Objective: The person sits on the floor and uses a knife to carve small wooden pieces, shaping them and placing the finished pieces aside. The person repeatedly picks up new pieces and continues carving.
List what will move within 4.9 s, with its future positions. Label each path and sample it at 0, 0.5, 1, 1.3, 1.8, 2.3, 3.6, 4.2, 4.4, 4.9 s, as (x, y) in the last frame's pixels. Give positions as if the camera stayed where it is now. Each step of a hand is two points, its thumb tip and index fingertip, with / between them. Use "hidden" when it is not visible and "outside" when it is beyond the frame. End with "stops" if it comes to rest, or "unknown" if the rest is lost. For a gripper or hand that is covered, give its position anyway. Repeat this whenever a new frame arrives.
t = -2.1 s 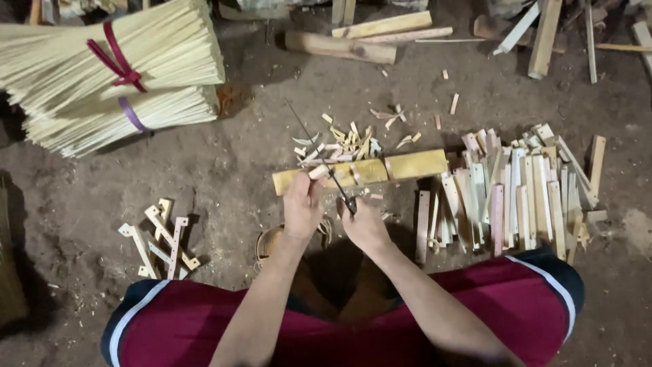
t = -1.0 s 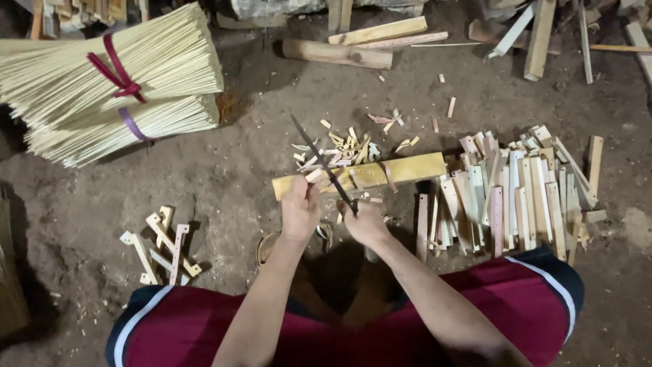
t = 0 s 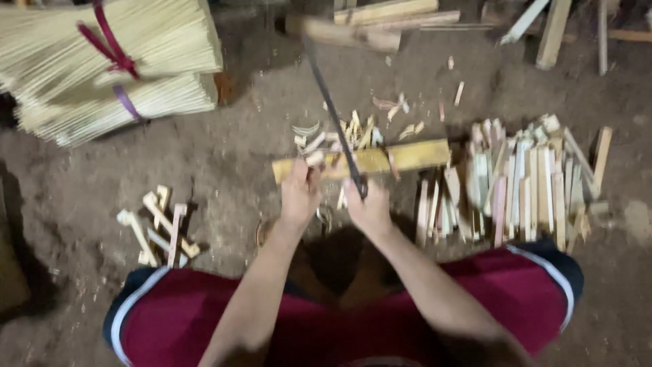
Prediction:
long dark knife: (336, 124) (335, 134) (328, 155) (331, 135) (328, 156) (336, 171) (338, 145) (282, 168) (221, 193) (186, 233)
pinkish notched wooden piece: (315, 161) (319, 159) (317, 159) (318, 160) (314, 162) (316, 163) (300, 189) (246, 195) (173, 222) (139, 247)
left hand: (311, 170)/(311, 174) (314, 169)/(312, 172) (312, 173)/(312, 171) (316, 168)/(314, 171) (313, 168)/(310, 173) (311, 166)/(303, 181) (281, 204)/(278, 204) (246, 207)/(248, 206) (191, 240)/(193, 236) (163, 251)/(145, 263)
right hand: (341, 183)/(351, 199) (345, 177)/(355, 192) (338, 188)/(351, 201) (338, 181)/(350, 198) (338, 195)/(342, 210) (340, 193)/(349, 199) (340, 189)/(347, 205) (299, 205)/(317, 214) (243, 235)/(259, 229) (190, 249)/(204, 237)

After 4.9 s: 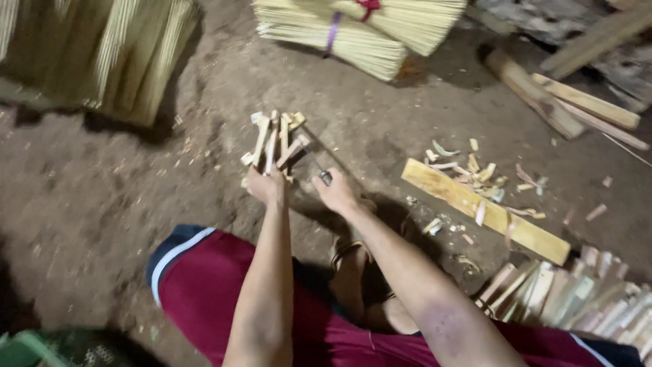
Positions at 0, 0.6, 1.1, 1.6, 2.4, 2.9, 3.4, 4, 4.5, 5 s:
long dark knife: (316, 165) (552, 229) outside outside (553, 176) (471, 173) (478, 167) (497, 162) (478, 169) (472, 177)
pinkish notched wooden piece: (271, 150) hidden hidden hidden hidden (297, 147) stops
pale yellow wooden piece: hidden hidden hidden (569, 308) (466, 168) (441, 173) stops
left hand: (276, 165)/(256, 164) (490, 206)/(490, 187) (557, 298)/(566, 277) (567, 318)/(573, 298) (469, 176)/(464, 162) (455, 179)/(442, 171) (453, 177)/(434, 159) (448, 177)/(442, 171) (447, 178)/(439, 168) (443, 179)/(436, 158)
right hand: (312, 180)/(323, 177) (520, 243)/(522, 254) (605, 335)/(609, 343) (638, 347)/(634, 352) (516, 230)/(521, 223) (455, 218)/(450, 223) (458, 213)/(455, 236) (470, 205)/(465, 231) (469, 210)/(457, 238) (463, 212)/(452, 238)

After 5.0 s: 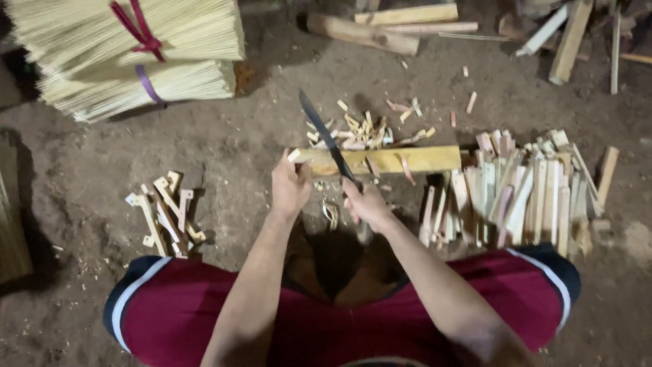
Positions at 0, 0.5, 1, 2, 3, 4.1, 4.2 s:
long dark knife: (331, 146) (330, 147) (332, 150) (367, 95) (325, 142) (326, 149) (329, 141)
right hand: (343, 180)/(348, 207) (340, 193)/(346, 209) (342, 190)/(351, 202) (356, 173)/(354, 180) (337, 179)/(346, 202) (338, 187)/(345, 202) (340, 184)/(345, 203)

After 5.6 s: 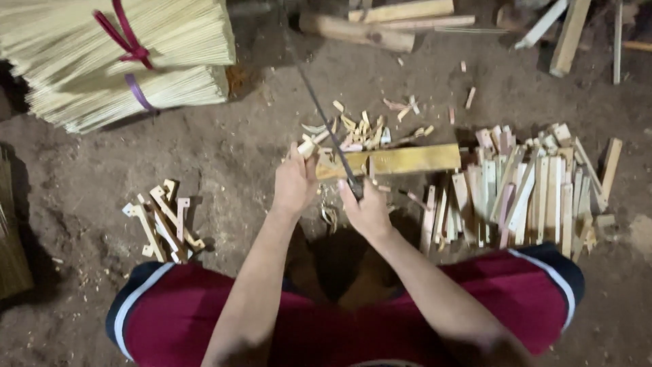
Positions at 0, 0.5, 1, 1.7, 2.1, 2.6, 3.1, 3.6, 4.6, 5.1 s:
long dark knife: (328, 127) (336, 166) (327, 155) (332, 161) (330, 159) (333, 167) (301, 154) (327, 152) (320, 147) (333, 154)
pale yellow wooden piece: (307, 152) (310, 153) (308, 154) (312, 156) (306, 158) (305, 166) (289, 174) (305, 186) stops
left hand: (316, 160)/(297, 145) (316, 160)/(297, 144) (311, 165)/(292, 147) (318, 167)/(300, 149) (311, 167)/(292, 150) (310, 171)/(288, 157) (278, 187)/(270, 182) (292, 207)/(287, 212) (290, 212)/(286, 214) (295, 196)/(294, 188)
right hand: (337, 186)/(347, 194) (338, 193)/(349, 202) (341, 197)/(352, 214) (334, 190)/(349, 199) (339, 198)/(349, 205) (337, 198)/(347, 206) (332, 199)/(341, 183) (341, 193)/(353, 201) (334, 190)/(349, 201) (348, 189)/(356, 203)

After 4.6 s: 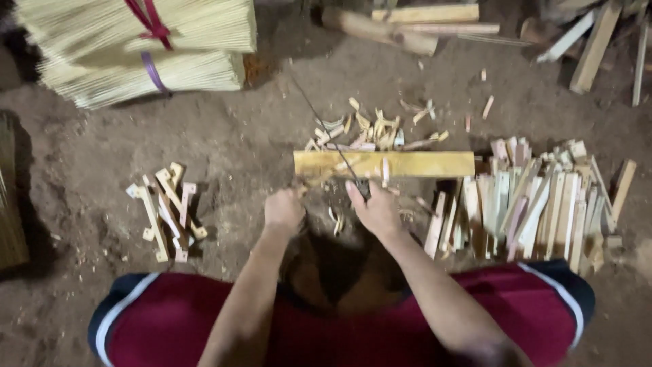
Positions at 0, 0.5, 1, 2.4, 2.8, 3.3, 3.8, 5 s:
long dark knife: (334, 143) (346, 151) (314, 151) (358, 147) (343, 147) (344, 149) (343, 153) (349, 148)
pale yellow wooden piece: (314, 180) (318, 180) (310, 179) (318, 159) (316, 162) (313, 156) (312, 153) (318, 153)
left hand: (296, 207)/(292, 208) (305, 191)/(304, 182) (317, 184)/(305, 179) (325, 164)/(318, 158) (318, 168)/(315, 158) (317, 162)/(311, 162) (312, 160)/(309, 158) (321, 157)/(316, 157)
right hand: (345, 188)/(359, 200) (358, 188)/(364, 203) (345, 199)/(361, 199) (355, 196)/(367, 205) (352, 199)/(360, 211) (356, 195)/(356, 211) (349, 197)/(358, 208) (354, 189)/(354, 208)

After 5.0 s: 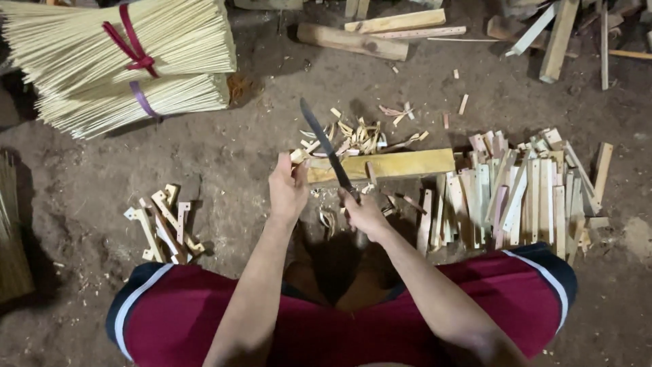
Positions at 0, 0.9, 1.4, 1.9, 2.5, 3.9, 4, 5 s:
long dark knife: (330, 153) (336, 170) (343, 113) (342, 124) (326, 151) (338, 110) (339, 177) (320, 158)
pale yellow wooden piece: (300, 159) (300, 157) (304, 163) (305, 160) (308, 162) (312, 163) (312, 162) (315, 166)
left hand: (303, 162)/(298, 164) (298, 163)/(294, 169) (306, 165)/(299, 171) (303, 169)/(300, 167) (305, 167)/(304, 167) (308, 171)/(307, 166) stops
right hand: (339, 192)/(341, 210) (343, 197)/(356, 197) (344, 186)/(347, 198) (352, 188)/(363, 169) (337, 195)/(343, 200) (336, 194)/(346, 204) (333, 197)/(341, 197) (333, 201)/(344, 212)

